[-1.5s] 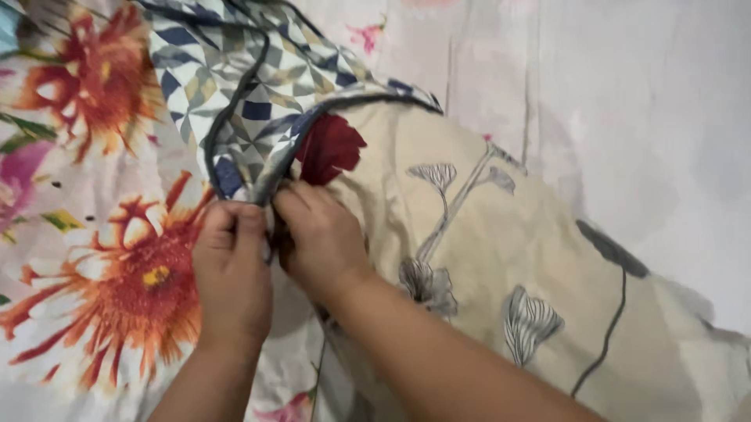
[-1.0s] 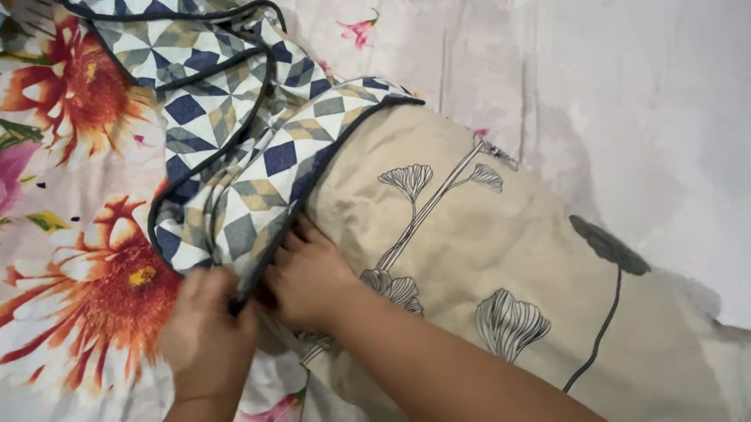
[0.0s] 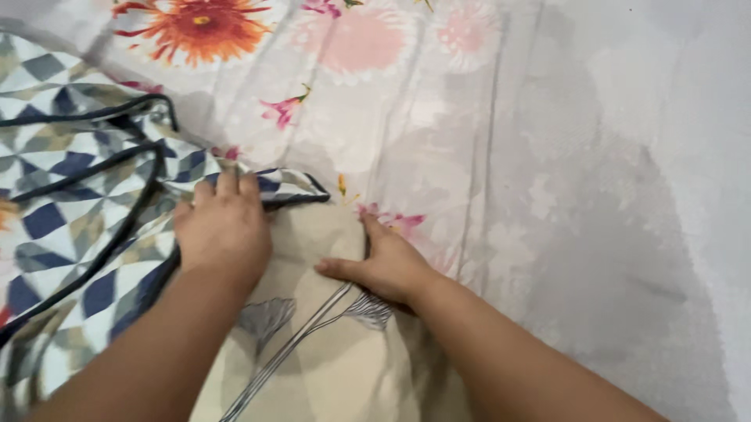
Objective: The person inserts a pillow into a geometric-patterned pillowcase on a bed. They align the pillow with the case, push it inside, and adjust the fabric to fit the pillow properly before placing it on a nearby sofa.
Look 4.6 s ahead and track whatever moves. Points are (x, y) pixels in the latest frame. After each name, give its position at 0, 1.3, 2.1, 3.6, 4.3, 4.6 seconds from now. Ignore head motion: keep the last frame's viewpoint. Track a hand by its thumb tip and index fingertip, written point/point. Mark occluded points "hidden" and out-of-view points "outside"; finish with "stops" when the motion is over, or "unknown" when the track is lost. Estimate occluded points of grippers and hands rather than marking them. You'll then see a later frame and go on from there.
geometric-patterned pillowcase: (111, 188) (189, 209) (176, 186) (143, 198) (173, 187) (176, 168)
beige floral pillow: (329, 340) (383, 370) (374, 375) (356, 344) (397, 337) (363, 333)
left hand: (254, 215)/(243, 180) (297, 330)/(261, 290) (98, 342)/(99, 339) (260, 254)/(274, 235) (372, 190)/(365, 162) (343, 165)/(345, 162)
right hand: (318, 269)/(367, 208) (349, 275)/(372, 254) outside/(110, 371) (339, 264)/(361, 209) (375, 241)/(385, 206) (336, 271)/(351, 204)

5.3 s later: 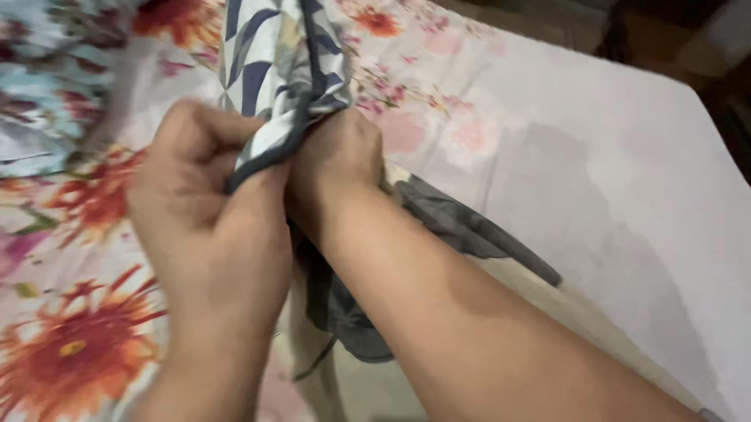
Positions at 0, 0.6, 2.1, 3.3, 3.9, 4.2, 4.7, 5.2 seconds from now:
geometric-patterned pillowcase: (282, 70) (154, 185) (177, 213) (248, 168) (277, 186) (265, 195) (253, 199) (260, 203)
beige floral pillow: (434, 305) (219, 353) (296, 352) (263, 324) (278, 345) (270, 334) (246, 346) (249, 349)
left hand: (275, 149)/(268, 150) (27, 417)/(18, 415) (249, 274)/(251, 259) (344, 213)/(351, 188) (286, 273)/(294, 264) (232, 280)/(243, 266) (119, 307)/(115, 277) (144, 303)/(157, 294)
right hand: (263, 156)/(297, 147) (160, 400)/(161, 341) (332, 273)/(368, 259) (341, 192)/(350, 176) (379, 293)/(382, 276) (294, 286)/(296, 277) (263, 284)/(273, 282) (113, 399)/(168, 314)

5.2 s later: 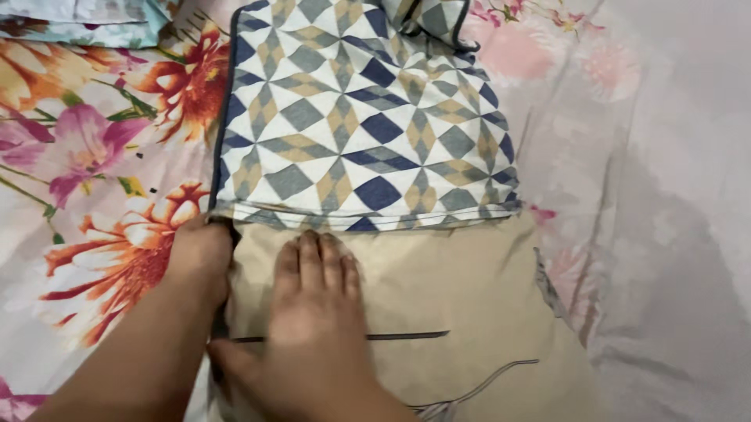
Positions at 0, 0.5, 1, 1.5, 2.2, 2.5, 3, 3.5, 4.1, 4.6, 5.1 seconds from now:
geometric-patterned pillowcase: (364, 123) (360, 117) (347, 169) (351, 145) (358, 111) (363, 104) (418, 146) (431, 175) (366, 151) (382, 134) (690, 67)
beige floral pillow: (387, 305) (406, 311) (462, 324) (414, 324) (495, 348) (506, 347) (467, 368) (350, 364) (385, 352) (355, 329) outside
left hand: (226, 219)/(238, 210) (254, 248)/(263, 236) (254, 369)/(256, 347) (333, 277)/(348, 221) (482, 200)/(466, 160) (471, 173)/(465, 167) (529, 216)/(495, 212) (495, 299)/(496, 278) (214, 262)/(176, 253) (205, 234)/(215, 226) outside
right hand: (231, 336)/(292, 246) (318, 231)/(336, 222) (261, 296)/(260, 262) (429, 288)/(446, 234) (492, 310)/(485, 263) (503, 304)/(495, 267) (474, 288)/(470, 266) (471, 263)/(467, 266) (449, 298)/(458, 251) (412, 285)/(439, 239) outside

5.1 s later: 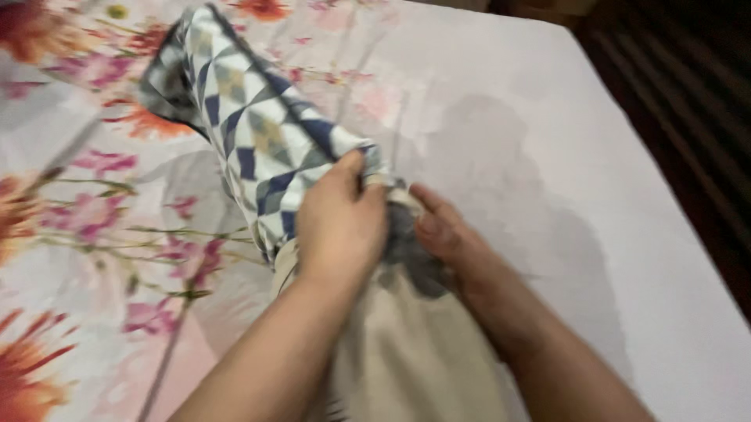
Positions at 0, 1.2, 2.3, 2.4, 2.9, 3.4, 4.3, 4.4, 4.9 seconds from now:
geometric-patterned pillowcase: (258, 135) (425, 164) (374, 201) (374, 204) (362, 213) (335, 215) (388, 199) (389, 197) (413, 197)
beige floral pillow: (405, 316) (507, 300) (485, 348) (485, 347) (453, 339) (453, 347) (474, 350) (479, 344) (497, 332)
left hand: (380, 173)/(370, 170) (362, 240)/(362, 261) (327, 321)/(328, 315) (331, 330)/(328, 324) (276, 378)/(273, 377) (322, 361)/(317, 332) (463, 260)/(450, 238) (460, 256)/(449, 235) (484, 231)/(472, 229)
right hand: (428, 221)/(408, 200) (410, 353)/(426, 277) (362, 405)/(385, 323) (361, 368)/(381, 311) (324, 301)/(333, 276) (340, 381)/(341, 326) (496, 289)/(495, 289) (497, 286)/(491, 291) (494, 292)/(480, 280)

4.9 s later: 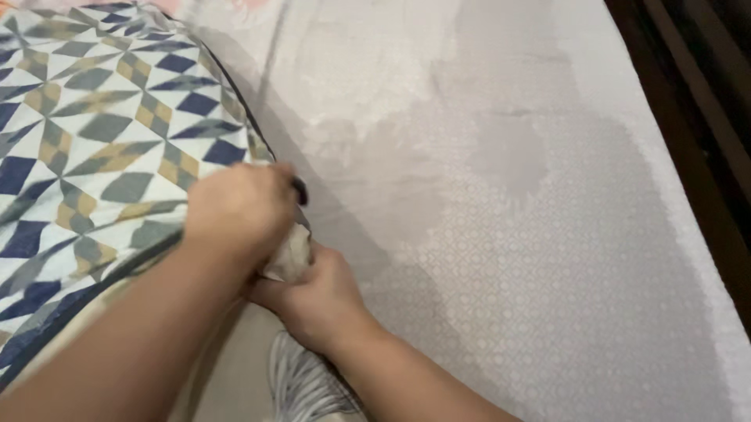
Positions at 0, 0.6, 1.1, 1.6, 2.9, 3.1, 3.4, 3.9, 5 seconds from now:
geometric-patterned pillowcase: (111, 147) (104, 188) (72, 190) (127, 216) outside outside (324, 109) (360, 118) (358, 139)
beige floral pillow: (252, 346) (273, 368) (222, 386) outside outside outside (372, 344) (406, 322) (410, 374)
left hand: (284, 191)/(276, 189) (234, 278)/(243, 243) (82, 367)/(62, 367) outside outside (206, 188)/(210, 204) (360, 274)/(323, 229) (376, 232)/(365, 203) (228, 257)/(231, 230)
right hand: (251, 288)/(256, 266) (320, 269)/(350, 254) (117, 330)/(116, 307) outside outside outside/(281, 230) (415, 391)/(489, 249) (388, 366)/(449, 274) (327, 360)/(389, 290)

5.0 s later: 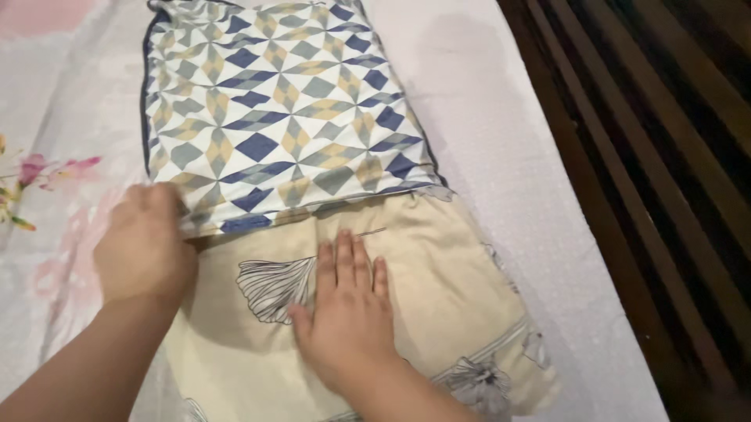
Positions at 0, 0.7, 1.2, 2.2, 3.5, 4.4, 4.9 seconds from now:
geometric-patterned pillowcase: (282, 117) (166, 138) outside outside outside outside outside
beige floral pillow: (358, 299) (241, 349) (14, 403) (8, 366) (212, 296) (190, 301) (101, 292)
left hand: (175, 239)/(174, 213) outside/(12, 251) outside outside (140, 273)/(140, 265) (142, 214)/(126, 208) (100, 190)/(97, 193)
right hand: (287, 305)/(330, 236) (95, 404)/(138, 267) outside outside (125, 314)/(128, 267) (168, 272)/(171, 231) (116, 263)/(109, 229)

